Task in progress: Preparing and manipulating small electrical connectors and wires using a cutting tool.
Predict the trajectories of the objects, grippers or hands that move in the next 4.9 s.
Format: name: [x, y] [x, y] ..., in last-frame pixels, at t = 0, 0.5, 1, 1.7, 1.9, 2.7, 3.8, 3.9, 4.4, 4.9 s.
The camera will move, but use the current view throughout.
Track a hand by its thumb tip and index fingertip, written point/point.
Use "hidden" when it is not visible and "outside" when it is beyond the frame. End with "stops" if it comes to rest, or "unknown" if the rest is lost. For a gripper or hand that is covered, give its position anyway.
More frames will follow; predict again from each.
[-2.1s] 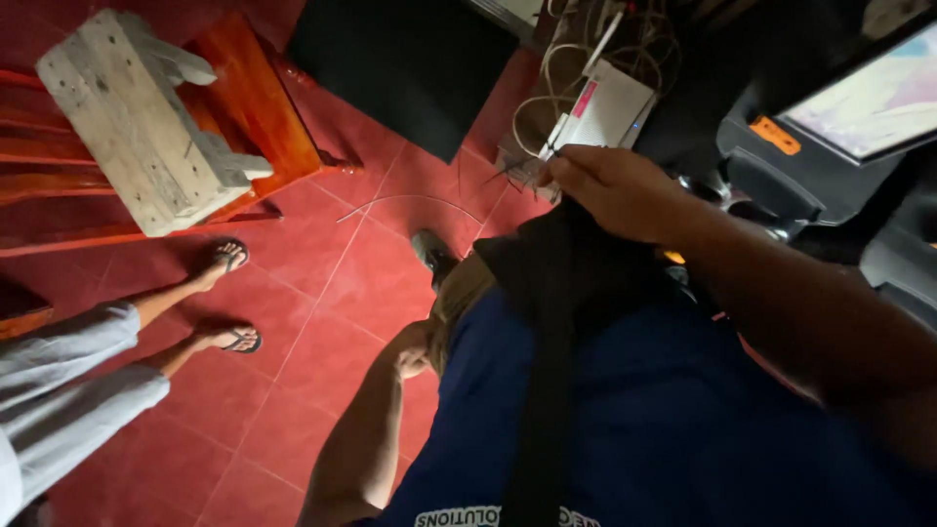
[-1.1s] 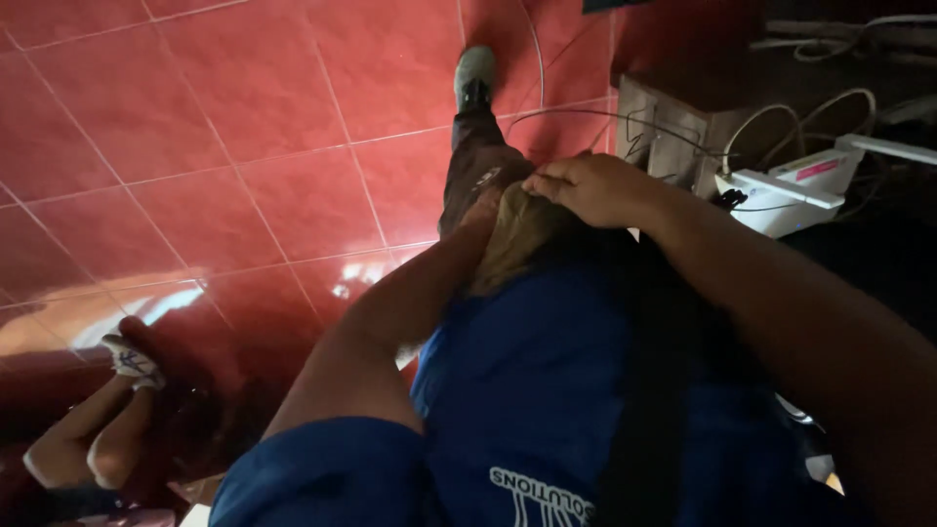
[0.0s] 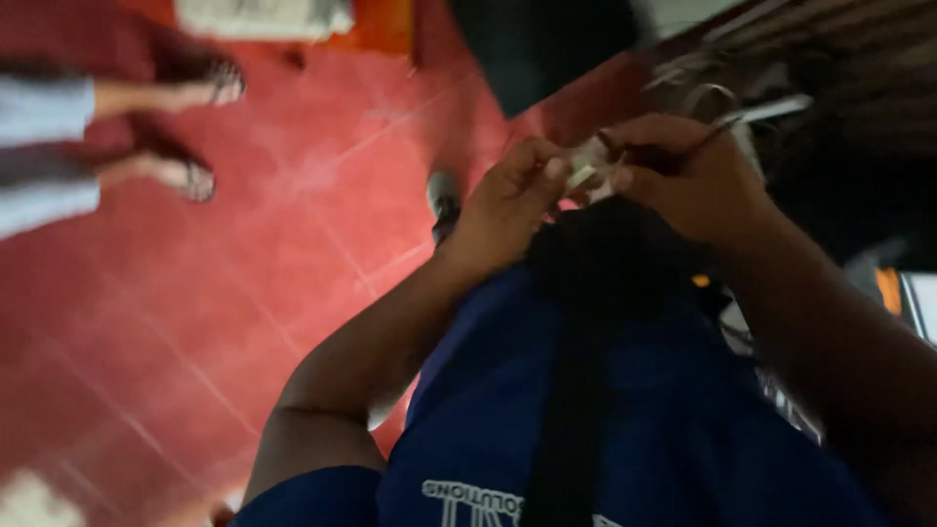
thin black cable: [706, 139] [715, 145] [697, 170] [673, 202] [675, 201] [700, 186] [619, 186] [623, 187] [642, 204] [794, 182]
clear packet with green connector: [586, 171] [618, 193] [610, 225] [591, 211] [588, 215] [548, 196] [558, 200] [557, 201] [564, 204] [629, 217]
left hand: [563, 171]/[575, 168] [619, 183]/[619, 170] [616, 185]/[610, 175] [553, 153]/[557, 147] [589, 194]/[582, 146] [526, 178]/[516, 141] [553, 195]/[545, 146] [550, 196]/[543, 152] [559, 197]/[555, 169] [626, 211]/[627, 187]
right hand: [615, 181]/[602, 139] [639, 188]/[642, 171] [632, 188]/[636, 170] [610, 171]/[617, 174] [597, 169]/[614, 167] [637, 192]/[625, 178] [583, 223]/[589, 208] [580, 225]/[585, 207] [586, 221]/[583, 205] [720, 200]/[730, 186]

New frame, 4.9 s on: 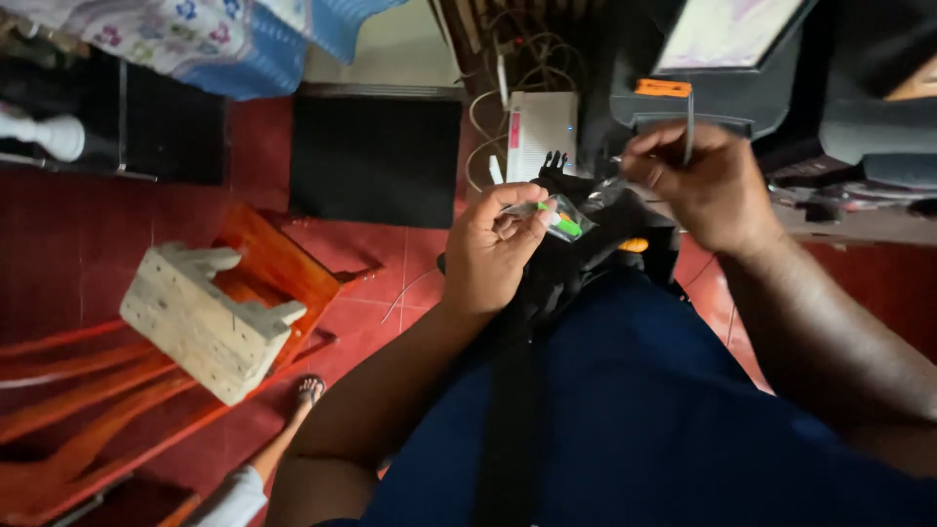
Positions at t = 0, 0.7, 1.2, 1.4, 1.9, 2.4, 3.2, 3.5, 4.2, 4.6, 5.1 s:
thin black cable: [690, 135] [729, 75] [746, 109] [738, 129] [809, 125] [869, 103] [381, 98] [289, 101] [498, 164] [497, 171] [512, 168]
clear packet with green connector: [556, 218] [610, 160] [627, 126] [677, 122] [746, 105] [742, 83] stops
left hand: [549, 216]/[540, 194] [584, 164]/[576, 143] [605, 131]/[594, 98] [637, 126]/[633, 93] [644, 146]/[627, 115] [604, 139]/[592, 108] [413, 101]/[428, 99] [288, 113]/[293, 76] [497, 173]/[497, 161] [494, 184]/[496, 168] [497, 192]/[497, 178]
right hand: [630, 175]/[634, 158] [703, 102]/[709, 97] [709, 123]/[715, 118] [686, 151]/[688, 138] [755, 135]/[762, 133] [794, 118]/[823, 117] [504, 147]/[493, 133] [579, 169]/[571, 167] [693, 104]/[686, 101] [713, 81]/[715, 74] [693, 90]/[712, 83]

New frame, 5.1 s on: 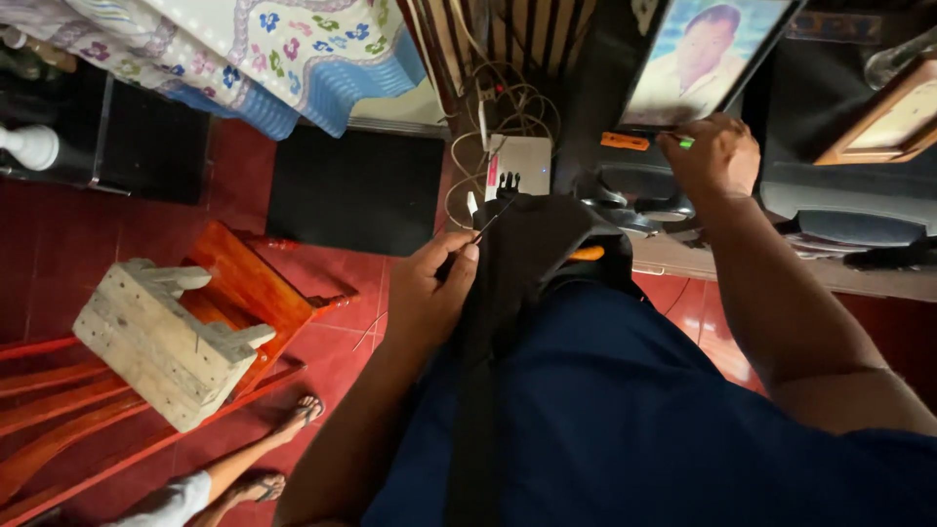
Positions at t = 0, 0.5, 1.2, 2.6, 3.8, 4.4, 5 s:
thin black cable: [486, 227] [477, 232] [470, 245] [477, 255] [497, 259] [498, 258] [511, 258]
small orange connector cap: hidden hidden hidden [527, 229] [556, 246] [538, 245] [545, 248]
left hand: [472, 250]/[472, 236] [464, 253]/[466, 238] [463, 259]/[460, 241] [479, 278]/[482, 251] [495, 277]/[493, 252] [497, 278]/[492, 256] [502, 278]/[498, 259]
right hand: [659, 141]/[676, 134] [668, 140]/[683, 139] [672, 128]/[682, 125] [539, 240]/[529, 230] [568, 259]/[555, 229] [550, 249]/[537, 224] [546, 259]/[539, 250]

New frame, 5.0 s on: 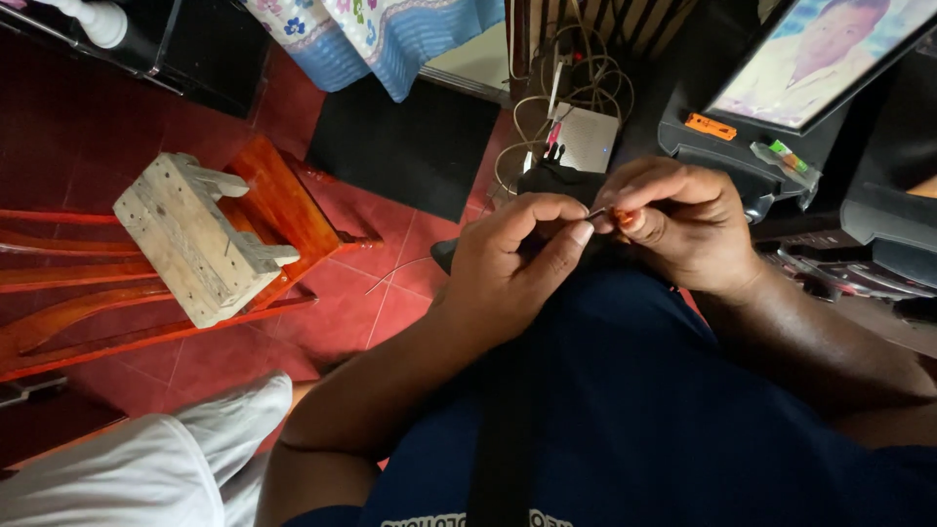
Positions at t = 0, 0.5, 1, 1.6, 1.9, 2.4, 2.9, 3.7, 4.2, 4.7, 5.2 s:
thin black cable: [596, 215] [604, 228] [606, 235] [606, 236] [608, 240] [604, 244] [525, 217] [401, 173] [401, 167] [422, 185] [412, 184]
small orange connector cap: [625, 218] [620, 231] [622, 238] [620, 240] [621, 241] [619, 244] [619, 248] [611, 210] stops
left hand: [585, 232]/[586, 212] [596, 247]/[590, 227] [605, 250]/[593, 237] [606, 250]/[591, 240] [609, 258]/[596, 245] [604, 260]/[591, 259] [598, 272]/[591, 266] [584, 226]/[574, 233] [583, 231]/[573, 235] [588, 232]/[581, 220] [573, 226]/[579, 222]
right hand: [629, 227]/[624, 216] [626, 237]/[651, 179] [636, 243]/[661, 185] [633, 242]/[650, 189] [630, 241]/[648, 193] [615, 255]/[616, 234] [605, 257]/[610, 243] [610, 222]/[610, 205] [612, 219]/[612, 213] [610, 235]/[608, 211] [607, 225]/[603, 211]

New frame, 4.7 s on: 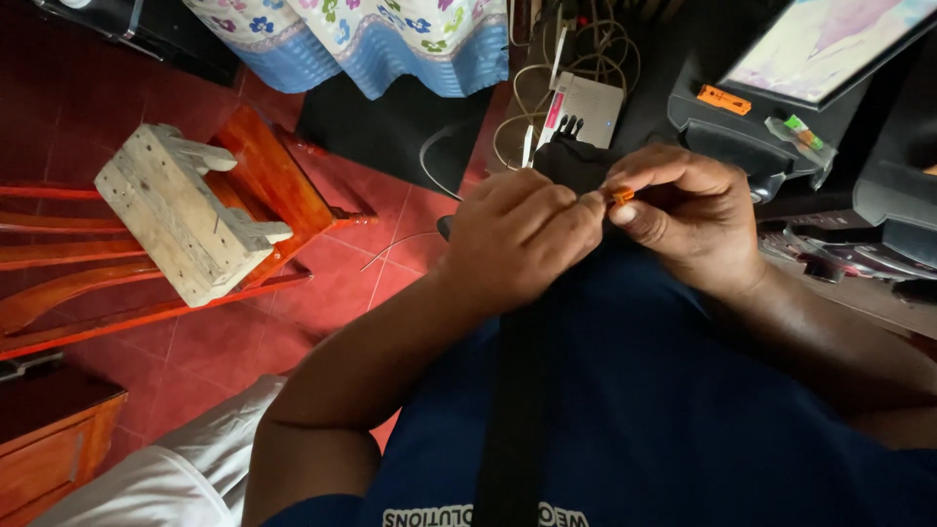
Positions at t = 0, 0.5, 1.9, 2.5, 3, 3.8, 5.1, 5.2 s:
thin black cable: [425, 158] [414, 157] [606, 171] [549, 161] [533, 130] [542, 163] [549, 115] [530, 134]
small orange connector cap: [621, 195] [623, 189] [589, 172] [563, 149] [541, 113] [552, 152] [570, 85] [552, 103]
long orange plastic cable guide: [723, 100] [723, 100] [723, 100] [724, 108] [671, 117] [578, 182] [455, 169] [460, 164]
left hand: [600, 212]/[594, 200] [585, 206]/[592, 201] [582, 196]/[586, 183] [543, 181]/[542, 161] [553, 174]/[546, 138] [556, 203]/[544, 183] [457, 187]/[429, 169] [460, 184]/[428, 167]
right hand: [621, 216]/[621, 190] [620, 205]/[616, 190] [625, 192]/[627, 162] [724, 125]/[732, 103] [688, 130]/[698, 124] [621, 172]/[628, 177] [568, 111]/[561, 113] [544, 133]/[537, 122]

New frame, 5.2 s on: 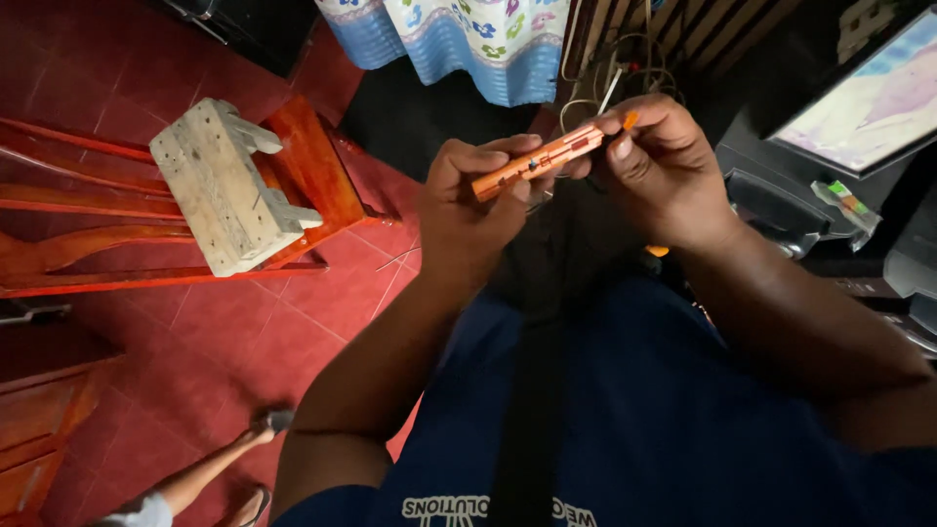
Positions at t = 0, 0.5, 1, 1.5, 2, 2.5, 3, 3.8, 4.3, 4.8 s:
thin black cable: [603, 146] [567, 110] [573, 103] [545, 147] [544, 148] [553, 145] [534, 134] [534, 135] [564, 166] [585, 106]
small orange connector cap: [631, 120] [568, 127] [558, 112] hidden hidden hidden hidden hidden hidden hidden
long orange plastic cable guide: [537, 162] [516, 130] [523, 134] [530, 137] [532, 138] [527, 138] [508, 125] [507, 132] [525, 146] [556, 140]
left hand: [525, 184]/[499, 163] [536, 155]/[535, 126] [524, 136]/[506, 82] [535, 158]/[520, 105] [536, 159]/[515, 103] [527, 152]/[516, 116] [519, 141]/[496, 96] [512, 152]/[486, 98] [531, 147]/[532, 136] [551, 152]/[563, 141]
right hand: [617, 148]/[613, 136] [574, 159]/[573, 125] [569, 153]/[562, 131] [556, 159]/[569, 158] [558, 160]/[572, 157] [548, 156]/[562, 158] [541, 157]/[538, 150] [537, 164]/[540, 126] [541, 168]/[541, 132] [592, 148]/[577, 123]

